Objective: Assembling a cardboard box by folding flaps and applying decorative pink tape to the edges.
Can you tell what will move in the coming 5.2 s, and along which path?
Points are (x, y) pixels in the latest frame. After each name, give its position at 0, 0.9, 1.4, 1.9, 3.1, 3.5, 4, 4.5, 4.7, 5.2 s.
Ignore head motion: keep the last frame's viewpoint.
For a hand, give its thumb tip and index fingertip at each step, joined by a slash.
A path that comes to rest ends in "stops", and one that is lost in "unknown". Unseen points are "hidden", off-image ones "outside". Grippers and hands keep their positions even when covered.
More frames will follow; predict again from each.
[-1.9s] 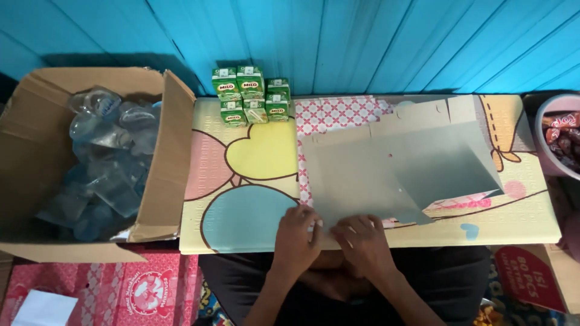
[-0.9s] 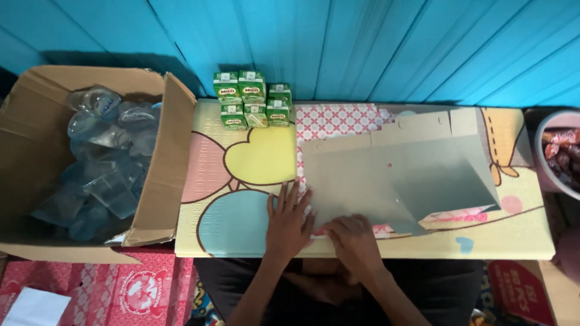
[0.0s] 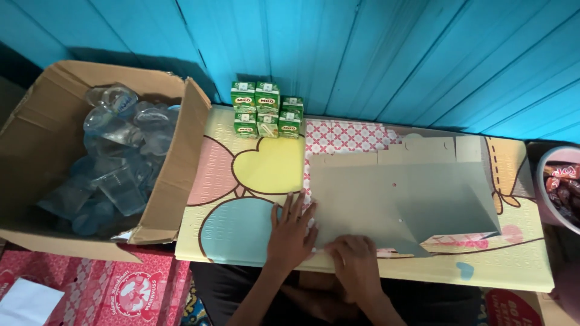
left hand: (315, 228)/(314, 204) (315, 228)/(313, 203) (314, 228)/(312, 203) (313, 227)/(312, 203) (316, 233)/(312, 205) (317, 230)/(314, 204) (318, 231)/(315, 204) (331, 243)/(314, 203) (329, 239)/(313, 202) (328, 237)/(312, 201)
right hand: (331, 253)/(329, 249) (331, 258)/(330, 256) (330, 258)/(332, 255) (331, 259)/(329, 257) (323, 243)/(330, 236) (322, 245)/(330, 236) (320, 244)/(331, 234) (337, 249)/(352, 230) (338, 254)/(347, 237) (331, 273)/(333, 243)

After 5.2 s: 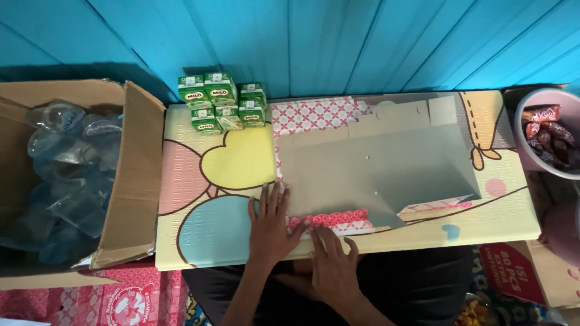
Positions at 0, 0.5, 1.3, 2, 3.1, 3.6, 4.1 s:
right hand: (315, 258)/(313, 229) (326, 252)/(325, 229) (337, 248)/(339, 225) (344, 243)/(346, 223) (351, 244)/(357, 219) (341, 244)/(348, 222) (329, 247)/(334, 226)

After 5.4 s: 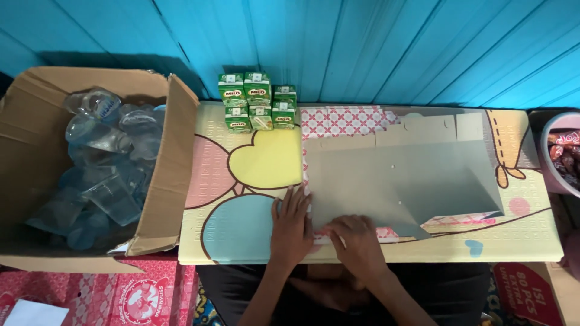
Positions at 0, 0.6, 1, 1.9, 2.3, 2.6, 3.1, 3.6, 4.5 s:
left hand: (308, 220)/(309, 196) (309, 220)/(311, 197) (308, 221)/(310, 196) (307, 220)/(310, 196) (308, 221)/(309, 196) (308, 222)/(309, 197) (319, 229)/(314, 195) stops
right hand: (332, 237)/(327, 230) (334, 248)/(329, 244) (333, 245)/(327, 239) (329, 244)/(326, 244) (330, 244)/(329, 242) (327, 232)/(325, 232) (328, 230)/(328, 221) (329, 229)/(332, 221) (335, 260)/(334, 234)

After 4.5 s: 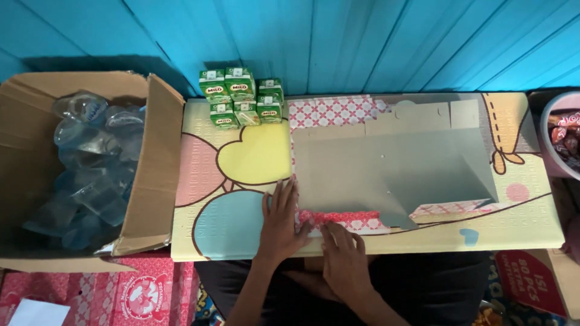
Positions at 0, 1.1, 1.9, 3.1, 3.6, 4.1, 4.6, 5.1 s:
right hand: (325, 251)/(323, 226) (330, 249)/(331, 224) (341, 248)/(343, 222) (336, 251)/(358, 222) (333, 250)/(353, 222) (325, 251)/(341, 221) (316, 254)/(325, 223) (310, 252)/(316, 223)

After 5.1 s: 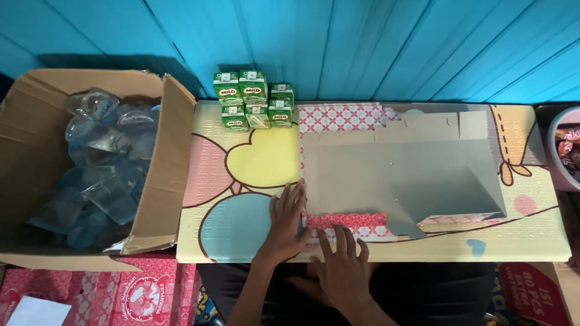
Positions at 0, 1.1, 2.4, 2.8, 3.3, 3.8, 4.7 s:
left hand: (307, 229)/(305, 189) (314, 228)/(305, 190) (338, 247)/(319, 216) (340, 261)/(322, 226) (338, 256)/(320, 218) (389, 266)/(383, 228) (429, 258)/(428, 221)
right hand: (314, 258)/(321, 229) (315, 256)/(323, 227) (337, 249)/(351, 217) (335, 261)/(353, 228) (389, 270)/(401, 257) outside (502, 325)/outside

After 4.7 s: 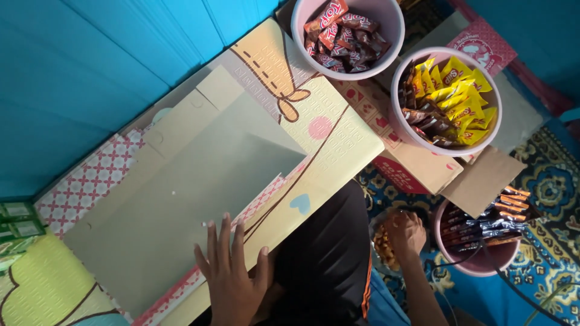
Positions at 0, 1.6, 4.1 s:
grey cardboard box blank with pink patterned flaps: (184, 197) (189, 193) (210, 195)
left hand: (265, 253)/(240, 224) (267, 250)/(241, 222) (264, 313)/(257, 300)
right hand: (391, 219)/(394, 218) (403, 226)/(406, 222) (334, 301)/(317, 295)

